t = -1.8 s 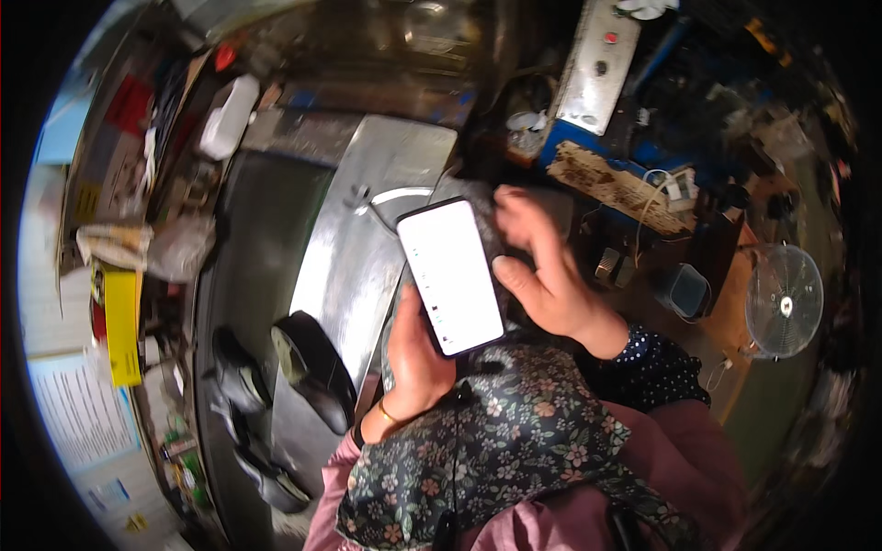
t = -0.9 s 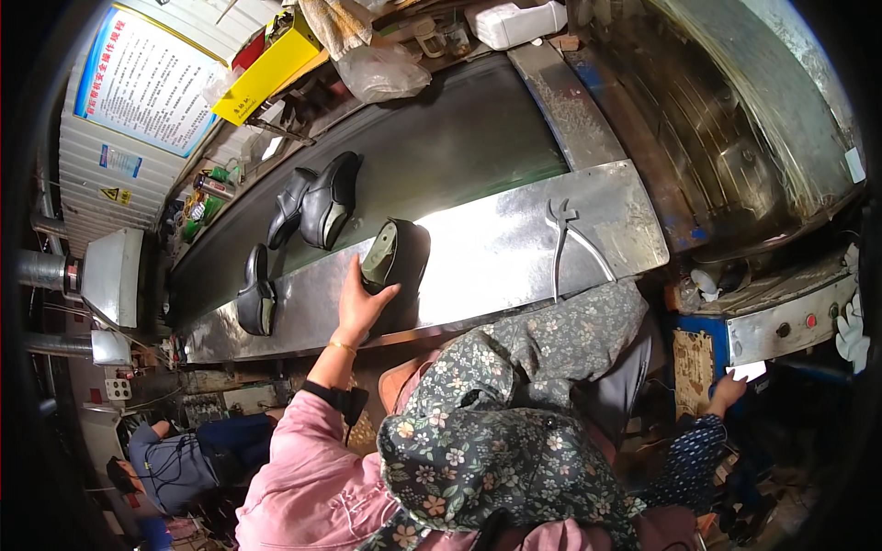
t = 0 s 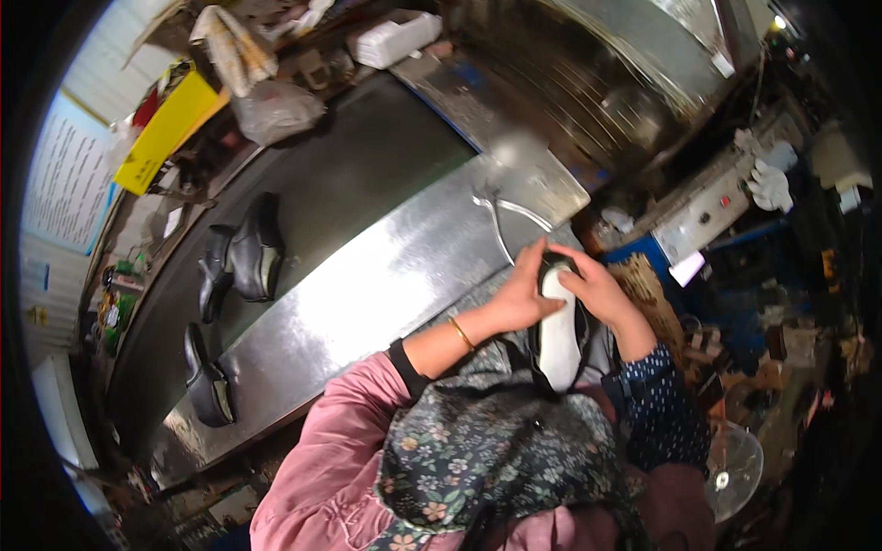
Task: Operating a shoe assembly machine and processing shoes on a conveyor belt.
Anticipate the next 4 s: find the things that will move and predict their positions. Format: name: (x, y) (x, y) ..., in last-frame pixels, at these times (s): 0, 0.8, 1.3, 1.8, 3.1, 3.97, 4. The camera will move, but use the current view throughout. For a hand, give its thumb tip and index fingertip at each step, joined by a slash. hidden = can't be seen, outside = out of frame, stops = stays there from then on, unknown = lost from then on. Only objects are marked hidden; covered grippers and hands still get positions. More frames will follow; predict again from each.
black leather shoe on a last: (558, 324) (580, 316) (575, 318) (567, 313) (564, 291) (824, 323) (825, 321)
left hand: (561, 301)/(543, 234) (560, 289)/(558, 253) (559, 292)/(558, 256) (558, 283)/(556, 249) (515, 227)/(539, 239) (523, 341)/(528, 336) (525, 342)/(530, 337)
right hand: (559, 272)/(555, 243) (579, 291)/(579, 287) (580, 332)/(582, 321) (557, 304)/(566, 303) (559, 287)/(565, 253) (793, 325)/(815, 303) (791, 321)/(814, 302)

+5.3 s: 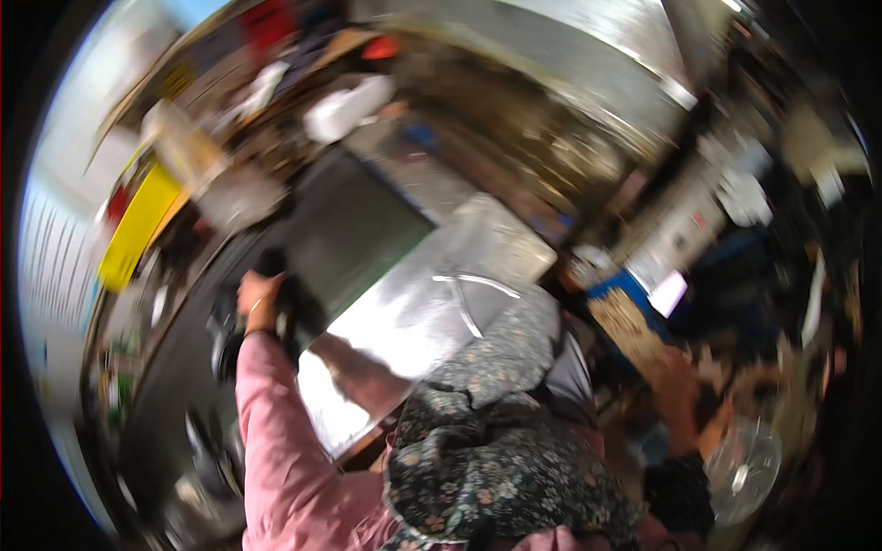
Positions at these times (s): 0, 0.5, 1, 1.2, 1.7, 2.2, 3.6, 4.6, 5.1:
black leather shoe on a last: hidden (817, 309) (817, 309) (817, 309) (817, 309) (817, 309) (817, 309) (788, 316) (516, 350)
black leather shoe on a last: (269, 287) (298, 265) (554, 381) (548, 416) (536, 400) (522, 398) (515, 386) (384, 332) (384, 354)
left hand: (279, 278)/(255, 282) (323, 285)/(294, 268) (476, 425)/(463, 356) (523, 362)/(503, 316) (513, 329)/(508, 319) (510, 347)/(517, 322) (496, 333)/(473, 335) (389, 385)/(377, 354) (484, 322)/(530, 321)
right hand: (665, 373)/(668, 357) (569, 397)/(568, 387) (559, 292)/(569, 266) (525, 341)/(526, 333) (545, 392)/(552, 374) (536, 364)/(522, 368) (512, 364)/(529, 344) (772, 322)/(798, 308) (570, 482)/(655, 382)

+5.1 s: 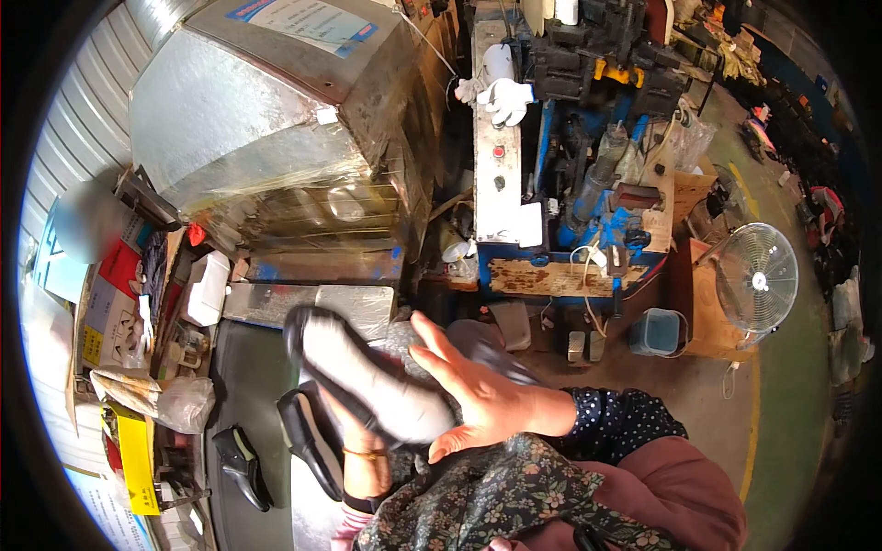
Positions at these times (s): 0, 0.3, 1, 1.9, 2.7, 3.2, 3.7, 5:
black leather shoe on a last: (369, 377) (446, 451) (347, 241) stops
black leather shoe on a last: (311, 438) (311, 438) (302, 428) (360, 413) (356, 424) (451, 211) (641, 129) (643, 112)
left hand: (325, 374)/(368, 350) (439, 452)/(419, 414) (338, 451)/(296, 441) (351, 476)/(327, 482) (345, 473)/(321, 481) (340, 486)/(316, 494) (343, 485)/(323, 488) (351, 418)/(331, 418)
right hand: (435, 453)/(418, 338) (460, 439)/(440, 427) (372, 353)/(364, 342) (411, 410)/(371, 384) (405, 413)/(375, 384) (520, 274)/(525, 208) (641, 150)/(647, 115) (615, 179)/(629, 133)

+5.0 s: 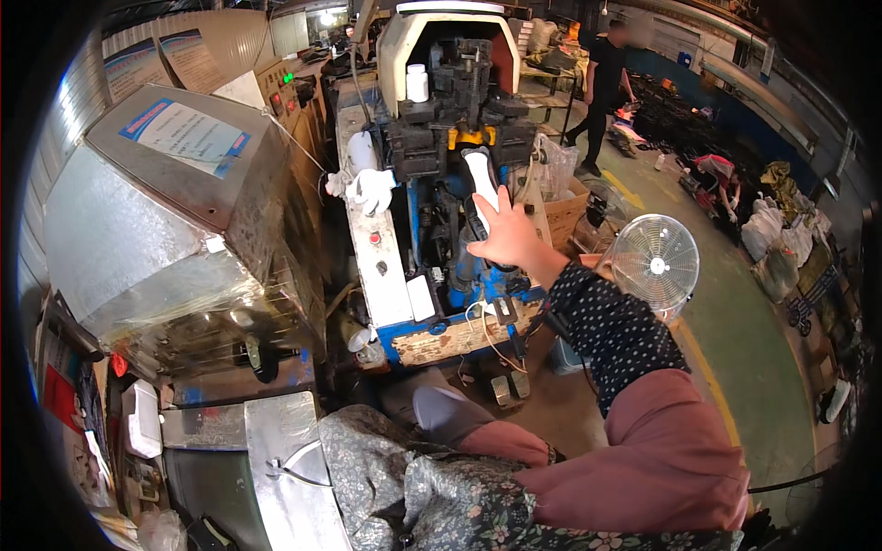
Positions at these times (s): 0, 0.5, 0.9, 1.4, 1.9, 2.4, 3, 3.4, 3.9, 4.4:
black leather shoe on a last: (481, 186) (485, 207) (465, 212) (435, 220) stops
black leather shoe on a last: (214, 536) (214, 536) (214, 536) (228, 542) (353, 462) (381, 479) (388, 485) (373, 486) (373, 485) (296, 542)
left hand: (317, 524)/(300, 530) outside outside outside (338, 509)/(333, 482) (351, 456)/(323, 442) (347, 464)/(331, 458) (326, 479)/(331, 475) (363, 491)/(361, 495) outside
right hand: (477, 242)/(482, 194) (505, 204)/(502, 174) unknown

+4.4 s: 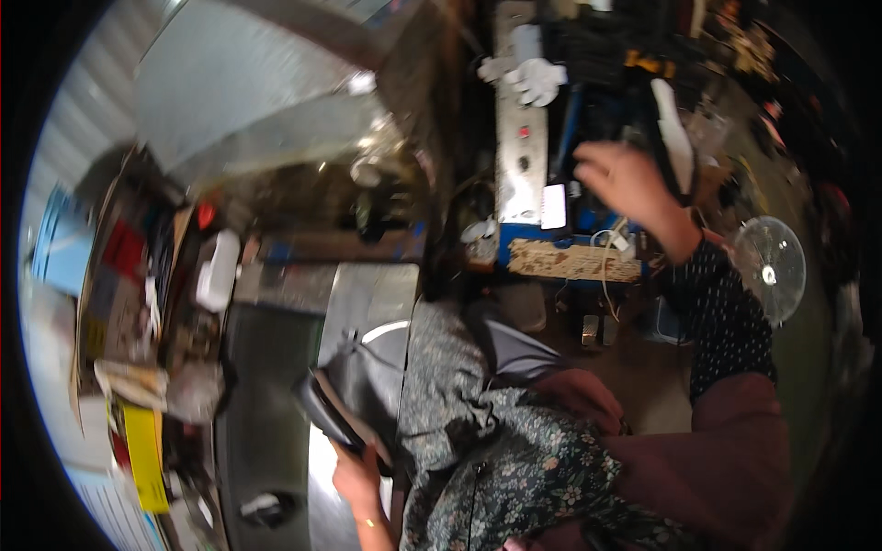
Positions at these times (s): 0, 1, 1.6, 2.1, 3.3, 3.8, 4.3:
black leather shoe on a last: (670, 135) (441, 429) (347, 240) (334, 239) stops
black leather shoe on a last: (340, 417) (342, 412) (345, 403) (434, 286) (683, 116) (659, 124) (659, 124)
black leather shoe on a last: (267, 510) (267, 510) (267, 510) (267, 510) (267, 510) (267, 510) (262, 475)
left hand: (376, 443)/(351, 436) (440, 406)/(437, 395) (357, 400)/(316, 407) (419, 389)/(399, 353) (445, 401)/(446, 393) (378, 420)/(372, 412) (274, 453)/(281, 472)
right hand: (587, 180)/(585, 157) (480, 394)/(445, 374) (357, 266)/(359, 250) (498, 316)/(470, 270) (647, 178)/(660, 135) (647, 149)/(684, 123) (607, 153)/(607, 128)

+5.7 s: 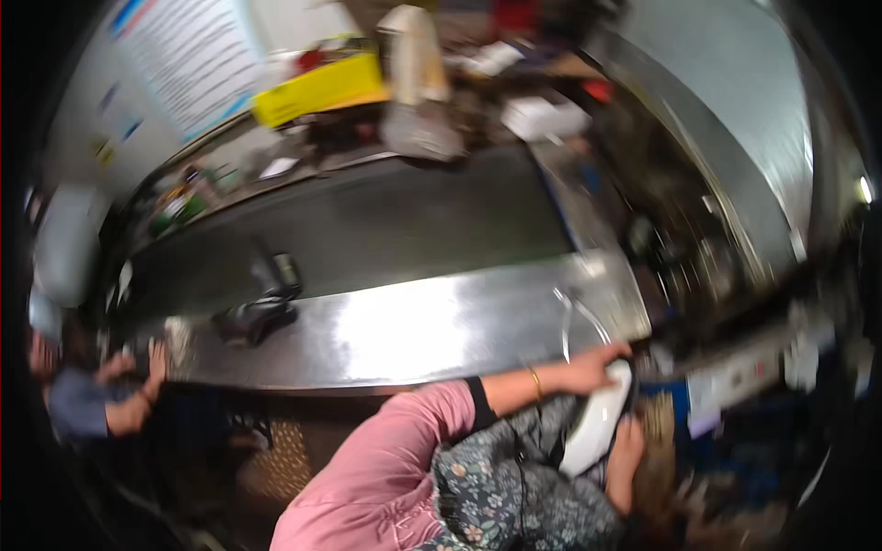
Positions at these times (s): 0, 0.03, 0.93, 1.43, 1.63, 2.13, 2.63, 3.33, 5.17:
black leather shoe on a last: (599, 417) (601, 415) (612, 405) (597, 385) (576, 369) (538, 339) stops
left hand: (615, 388)/(631, 359) (614, 386)/(628, 356) (608, 370)/(599, 363) (571, 374)/(568, 352) (495, 349)/(503, 349) (420, 338)/(397, 324) (428, 338)/(405, 320) (430, 337)/(418, 316) (427, 335)/(416, 314)
right hand: (625, 423)/(619, 424) (626, 420)/(616, 422) (604, 403)/(610, 396) (594, 390)/(610, 377) (582, 369)/(586, 358) (567, 332)/(557, 329) (574, 330)/(564, 327) (577, 333)/(568, 330) (571, 329)/(559, 328)

